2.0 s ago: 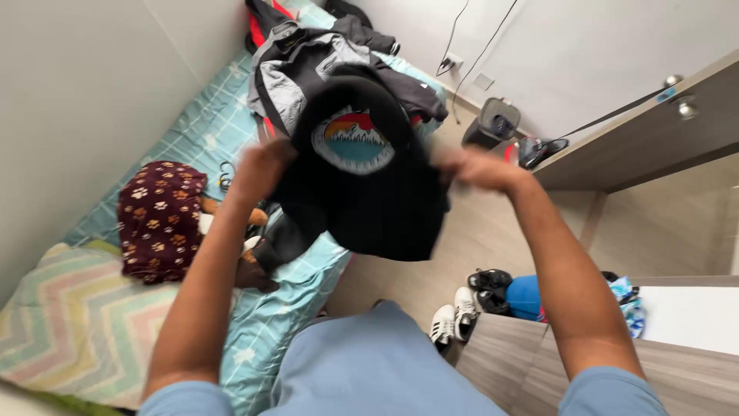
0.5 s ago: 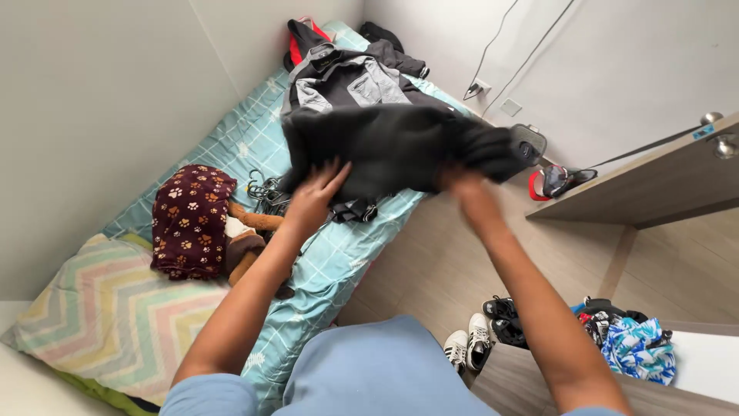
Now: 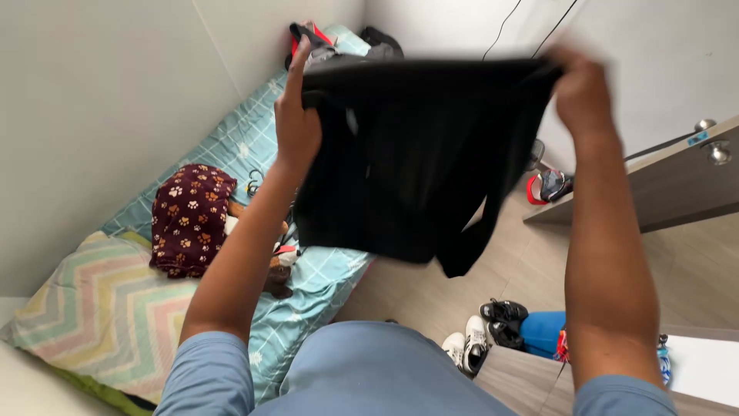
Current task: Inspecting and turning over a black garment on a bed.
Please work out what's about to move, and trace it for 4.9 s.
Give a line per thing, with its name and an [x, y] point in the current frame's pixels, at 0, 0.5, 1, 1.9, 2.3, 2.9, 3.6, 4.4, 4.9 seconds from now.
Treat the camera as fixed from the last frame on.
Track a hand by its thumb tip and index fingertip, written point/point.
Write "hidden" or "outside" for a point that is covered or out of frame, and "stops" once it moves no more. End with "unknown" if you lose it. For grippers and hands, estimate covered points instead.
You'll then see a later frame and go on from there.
black hoodie with mountain logo: [410, 156] [391, 260] [394, 143] [387, 246] [431, 111] [418, 180] [404, 237] [418, 212] [419, 217]
left hand: [306, 104]/[308, 44] [303, 206]/[326, 200] [315, 188]/[326, 187] [311, 186]/[332, 182] [338, 116]/[346, 88] [319, 110]/[328, 55] [320, 185]/[336, 165] [319, 183]/[327, 163] [337, 181]/[339, 169]
right hand: [571, 75]/[553, 55] [481, 220]/[454, 223] [464, 193]/[449, 196] [497, 202]/[462, 205] [586, 85]/[597, 49] [570, 98]/[550, 81] [506, 193]/[493, 180] [503, 195]/[511, 198] [489, 192]/[483, 179]

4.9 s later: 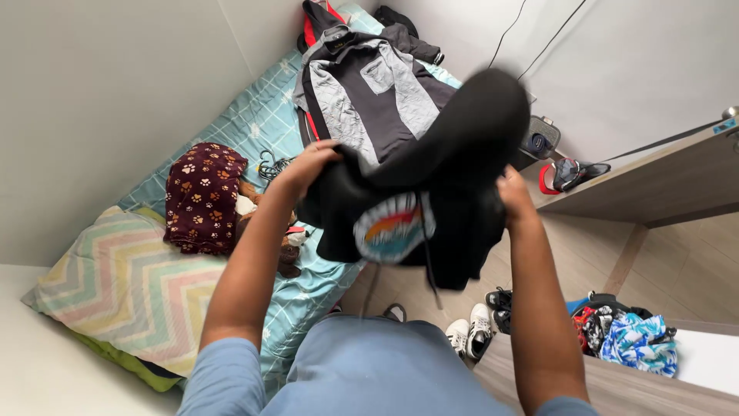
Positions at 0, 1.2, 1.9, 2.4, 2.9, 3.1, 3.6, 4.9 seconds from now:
black hoodie with mountain logo: [418, 196] [457, 227] [421, 232] [396, 203] [395, 200] [388, 210] [378, 188] [384, 194]
left hand: [337, 157]/[340, 146] [395, 199]/[399, 192] [384, 195]/[379, 196] [356, 185]/[354, 181] [381, 197]/[383, 188] [378, 194]/[382, 186] [370, 172]/[354, 177] [391, 174]/[413, 157]
right hand: [490, 174]/[485, 161] [497, 233]/[495, 230] [469, 205]/[463, 195] [449, 189]/[437, 182] [428, 196]/[406, 187] [424, 196]/[403, 189] [400, 206]/[400, 196] [404, 190]/[410, 171]

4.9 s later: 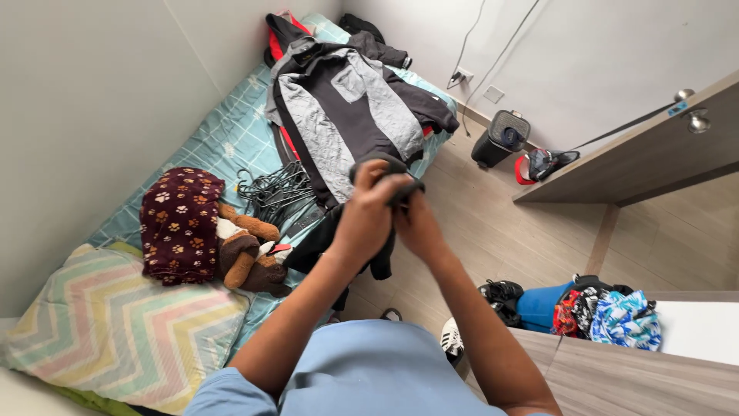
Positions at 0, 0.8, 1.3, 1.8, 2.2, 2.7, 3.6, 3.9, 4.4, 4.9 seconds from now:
black hoodie with mountain logo: [379, 214] [415, 217] [414, 219] [423, 225] [419, 228] [421, 235] [420, 236] [422, 238] [429, 235] [424, 232]
left hand: [385, 197]/[406, 179] [400, 202]/[394, 195] [401, 193]/[406, 182] [407, 210]/[409, 193] [396, 192]/[403, 187] [406, 200]/[414, 198] [411, 214]/[412, 192] [406, 217]/[403, 209] [413, 213]/[407, 193] [405, 189]/[406, 182]
right hand: [397, 206]/[401, 186] [449, 185]/[430, 170] [435, 191]/[419, 176] [446, 194]/[435, 183] [436, 233]/[431, 217] [498, 194]/[471, 185] [444, 201]/[437, 199] [445, 209]/[442, 207] [451, 199]/[450, 197] [445, 198]/[443, 192]

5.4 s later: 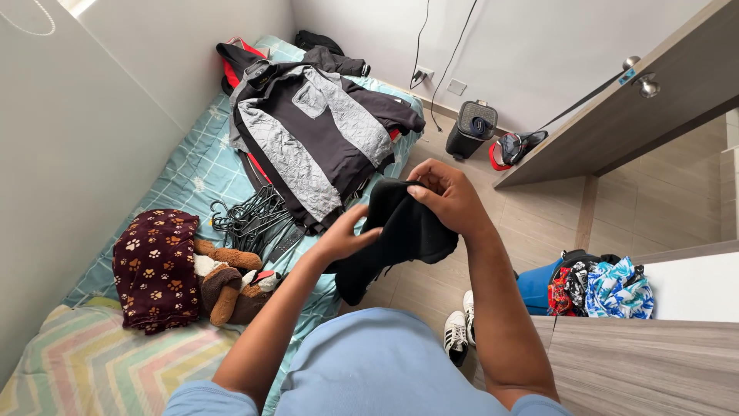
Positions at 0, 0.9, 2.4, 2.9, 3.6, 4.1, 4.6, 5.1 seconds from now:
black hoodie with mountain logo: [396, 231] [391, 215] [373, 234] [376, 221] [379, 230] stops
left hand: [381, 233]/[379, 213] [363, 209]/[355, 197] [372, 209]/[373, 198] [345, 198]/[343, 189] [339, 208]/[345, 197] [338, 206]/[342, 195] [341, 205]/[344, 195] [360, 221]/[352, 216]
right hand: [412, 191]/[411, 185] [427, 166]/[427, 161] [388, 213]/[385, 206] [422, 188]/[414, 179] [423, 198]/[414, 196] [410, 204]/[413, 197] [409, 200]/[414, 196] [411, 197]/[415, 195]

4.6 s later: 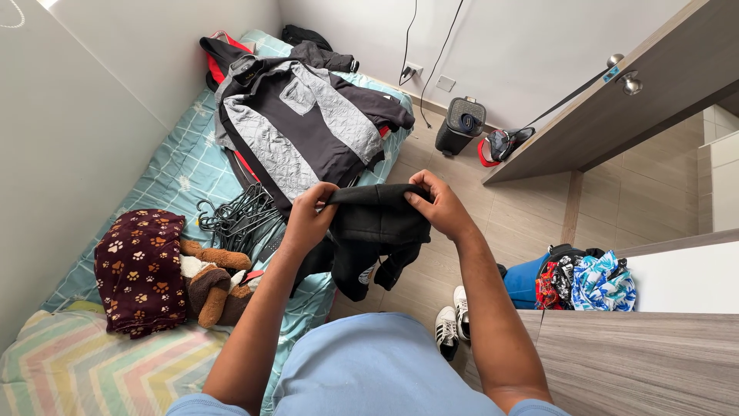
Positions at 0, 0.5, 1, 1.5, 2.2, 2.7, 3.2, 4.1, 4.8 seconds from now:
left hand: [337, 202]/[339, 191] [356, 217]/[348, 212] [361, 224]/[349, 214] [354, 207]/[358, 192] [370, 253]/[364, 213] [348, 239]/[354, 233] [377, 236]/[375, 217] [358, 235]/[359, 197] [360, 225]/[363, 200]
right hand: [405, 196]/[410, 192] [407, 193]/[411, 191] [407, 193]/[410, 191] [405, 187]/[406, 182] [409, 190]/[399, 193] [402, 187]/[407, 190] [384, 198]/[383, 187] [422, 182]/[415, 181] [403, 194]/[397, 189]

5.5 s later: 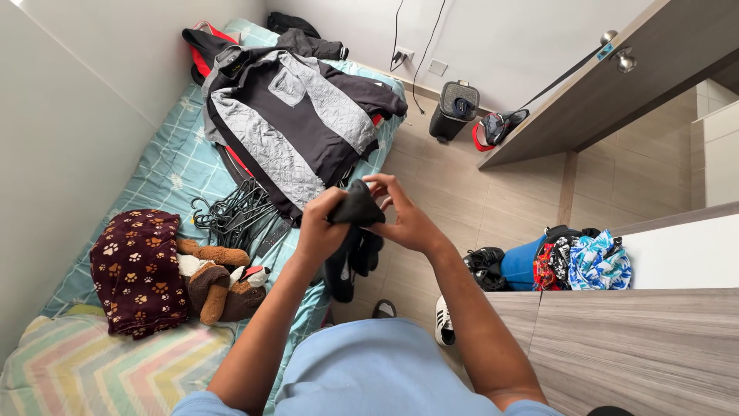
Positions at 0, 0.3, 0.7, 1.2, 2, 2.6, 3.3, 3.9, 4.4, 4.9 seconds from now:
black hoodie with mountain logo: [354, 231] [362, 239] [360, 253] [373, 239] [378, 233] [371, 234] [361, 234] stops
left hand: [347, 215]/[349, 201] [359, 226]/[362, 209] [373, 223]/[355, 222] [389, 237]/[373, 204] [382, 216]/[369, 212] [373, 225]/[368, 219] [363, 206]/[361, 213] [358, 192]/[361, 184] [348, 189]/[357, 190] [351, 186]/[363, 192]
right hand: [364, 225]/[366, 180] [373, 226]/[372, 210] [369, 256]/[371, 226] [394, 206]/[396, 210] [394, 212]/[394, 186] [370, 234]/[377, 191] [363, 212]/[363, 186] [385, 198]/[373, 186] [379, 201]/[384, 194] [378, 202]/[383, 196]

